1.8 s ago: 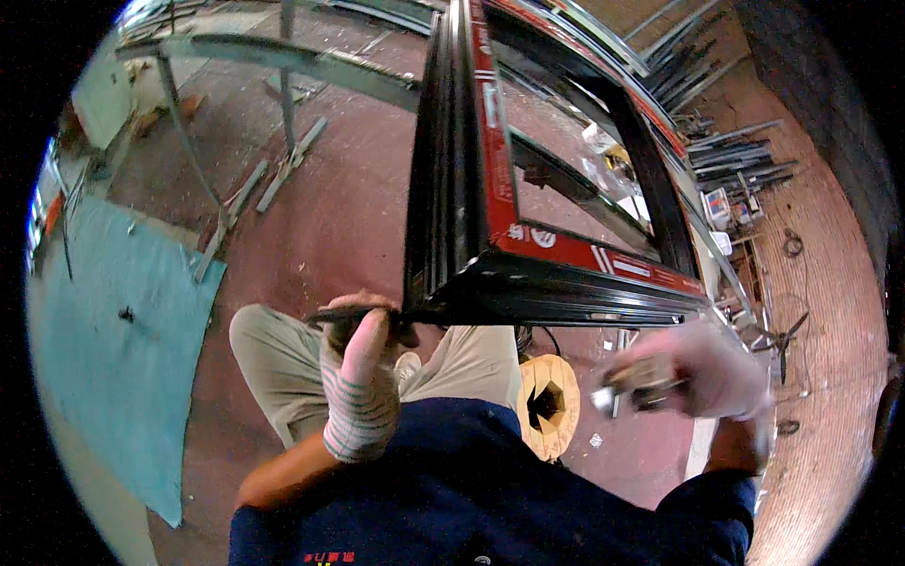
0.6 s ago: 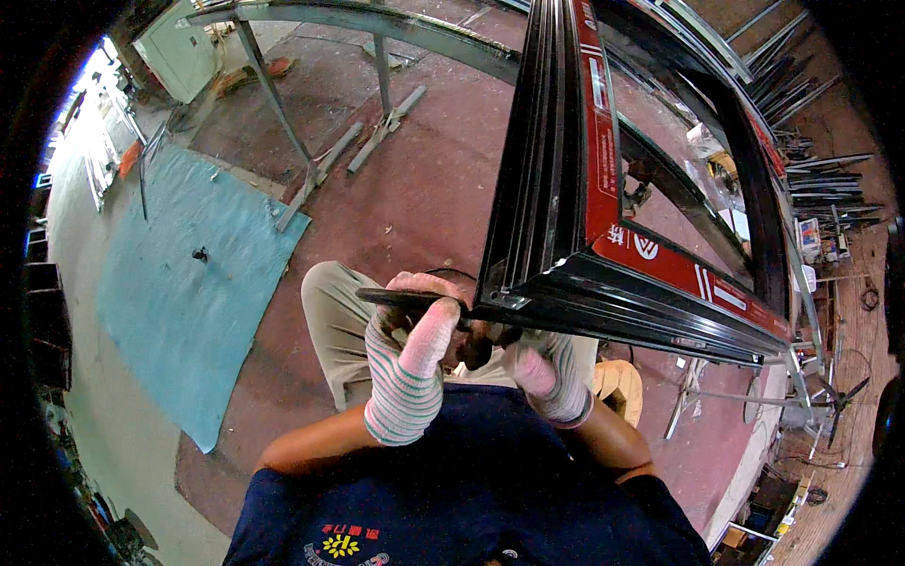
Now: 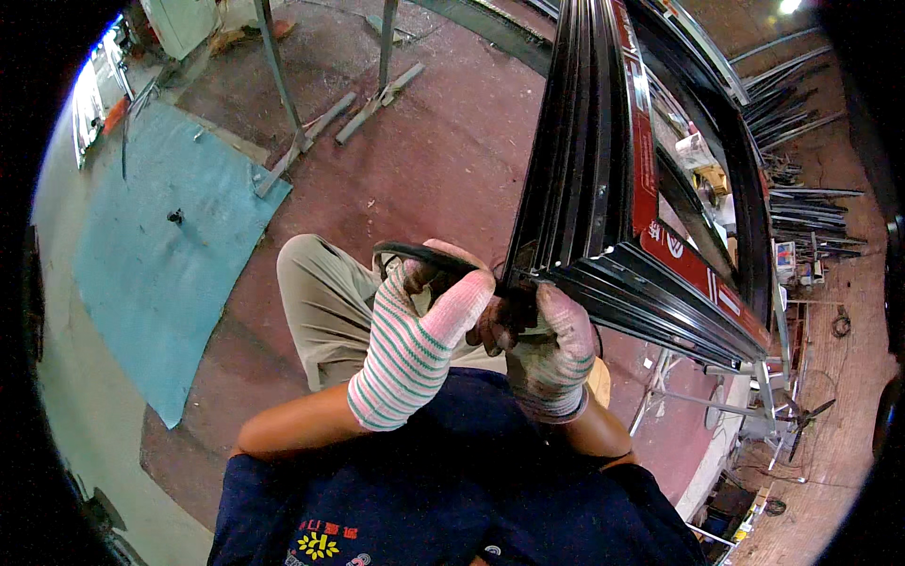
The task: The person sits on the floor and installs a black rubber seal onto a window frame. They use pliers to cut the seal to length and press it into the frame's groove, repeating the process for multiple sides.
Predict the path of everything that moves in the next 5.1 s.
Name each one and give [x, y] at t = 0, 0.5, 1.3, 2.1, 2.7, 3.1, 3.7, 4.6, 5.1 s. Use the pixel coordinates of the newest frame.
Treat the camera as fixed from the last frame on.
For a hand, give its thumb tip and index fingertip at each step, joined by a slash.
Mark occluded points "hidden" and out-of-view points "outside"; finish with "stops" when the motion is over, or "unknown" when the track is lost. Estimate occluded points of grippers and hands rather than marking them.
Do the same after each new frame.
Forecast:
black window frame with red tape: [665, 184] [665, 184] [665, 184] [665, 184] [665, 184] [670, 175] [658, 163] [647, 158] [647, 158]
black rubber seal strip: [438, 258] [461, 236] [501, 180] [512, 196] [508, 191] [477, 259] [477, 259] [643, 341] [593, 271]
left hand: [482, 280]/[479, 273] [467, 232]/[470, 244] [506, 247]/[494, 233] [517, 259]/[509, 272] [526, 223]/[526, 244] [517, 177]/[489, 202] [624, 149]/[643, 88] [642, 358]/[670, 307] [545, 251]/[542, 222]
right hand: [550, 279]/[494, 291] [493, 307]/[477, 278] [468, 209]/[455, 189] [489, 211]/[472, 188] [527, 258]/[508, 232] [668, 324]/[644, 267] [728, 330]/[716, 302] [628, 356]/[618, 350] [735, 334]/[708, 300]

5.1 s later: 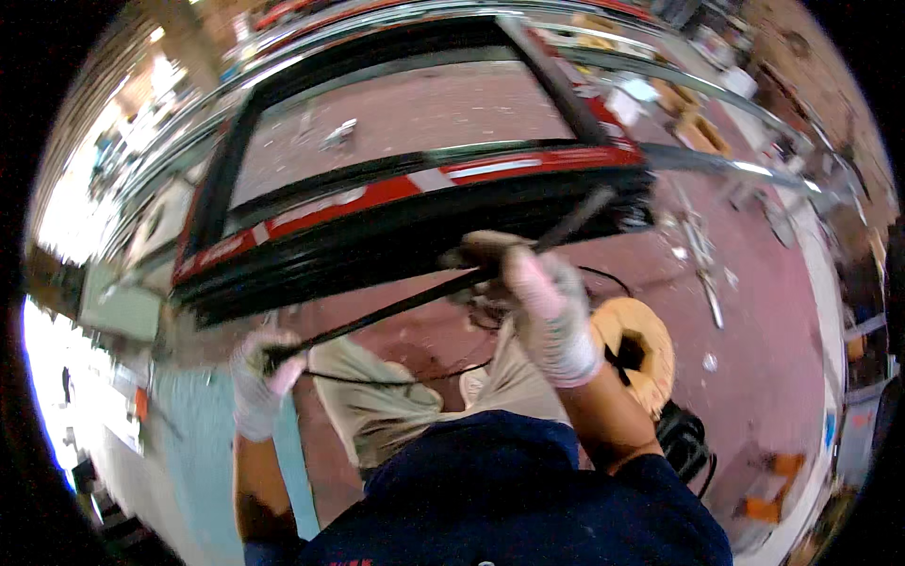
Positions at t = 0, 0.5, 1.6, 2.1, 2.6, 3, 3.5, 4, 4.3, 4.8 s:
black rubber seal strip: [410, 303] [192, 319] [189, 313] [185, 311] [219, 327] [234, 311] [232, 315] [232, 319] [225, 323] [220, 324]
left hand: [300, 358]/[289, 342] [185, 324]/[182, 315] [185, 307]/[183, 295] [185, 296]/[179, 280] [192, 301]/[186, 284] [193, 317]/[189, 300] [195, 323]/[184, 307] [193, 318]/[186, 304] [193, 325]/[189, 310] [194, 332]/[196, 317]
right hand: [517, 249]/[474, 242] [520, 221]/[490, 224] [630, 201]/[610, 207] [621, 211]/[604, 215] [592, 222]/[578, 230] [565, 228]/[552, 232] [540, 236]/[520, 247] [507, 240]/[490, 249] [491, 247]/[472, 253] [465, 256]/[451, 249]

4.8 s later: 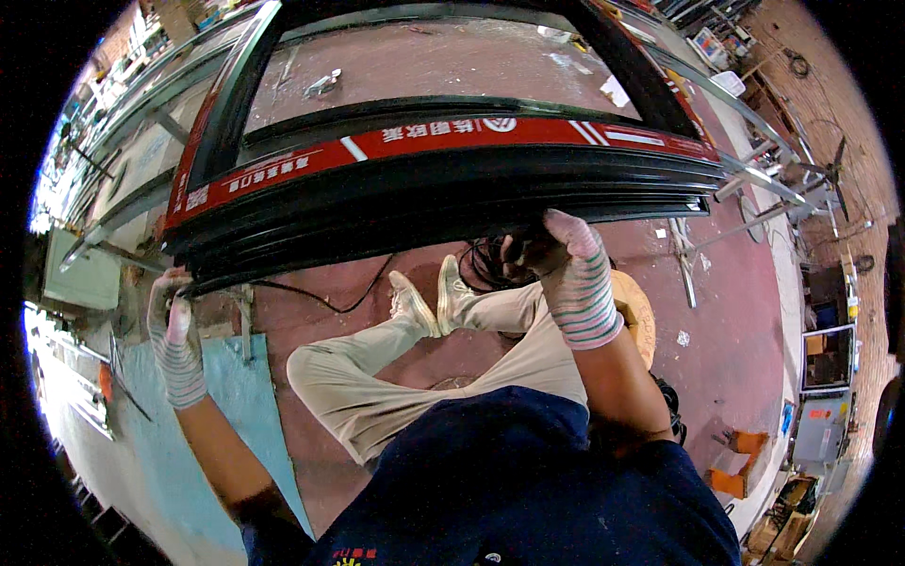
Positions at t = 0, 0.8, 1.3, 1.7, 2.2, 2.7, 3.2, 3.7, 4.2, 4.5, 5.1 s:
black rubber seal strip: [212, 286] [210, 286] [218, 281] [223, 278] [230, 274] [218, 279] [218, 282] [218, 282] [216, 280] [218, 278] [208, 281]
left hand: [178, 298]/[180, 278] [180, 285]/[192, 268] [175, 293]/[183, 272] [176, 297]/[185, 280] [176, 294]/[179, 282] [182, 294]/[186, 280] [189, 285]/[188, 272] [191, 280]/[190, 266] [196, 283]/[193, 275] [196, 285]/[191, 275] [198, 297]/[191, 275]
right hand: [558, 213]/[533, 204] [520, 216]/[495, 210] [478, 220]/[459, 221] [438, 225]/[422, 229] [401, 226]/[392, 241] [367, 236]/[359, 237] [355, 242]/[340, 242] [340, 238]/[327, 234] [302, 244]/[294, 238] [284, 248]/[276, 238] [227, 270]/[227, 275]

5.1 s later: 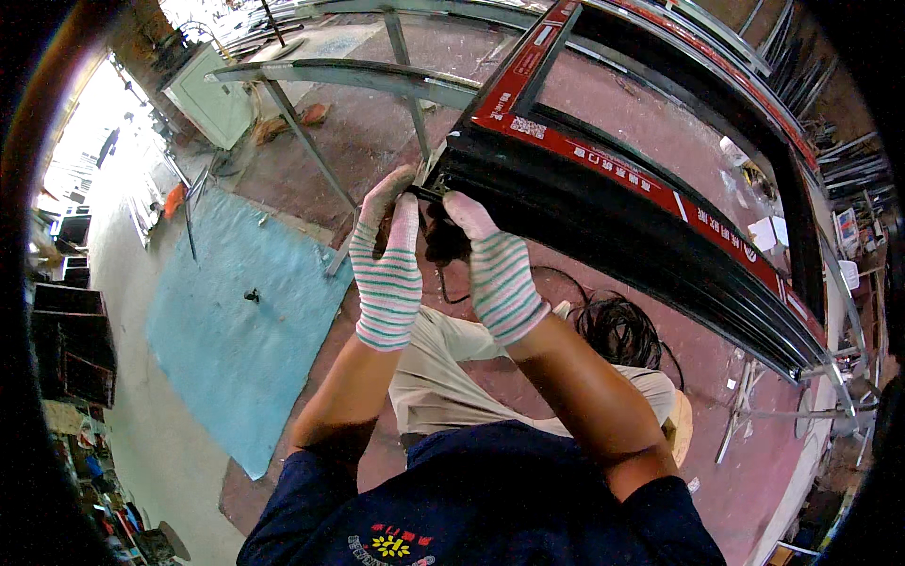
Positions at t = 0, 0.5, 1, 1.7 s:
black rubber seal strip: [427, 194] [403, 196] [435, 203] [481, 215]
left hand: [407, 200]/[409, 176] [404, 239]/[404, 221] [501, 220]/[514, 214] [537, 227]/[542, 202]
right hand: [458, 199]/[445, 202] [428, 191]/[416, 206] [558, 236]/[535, 241] [618, 274]/[604, 269]

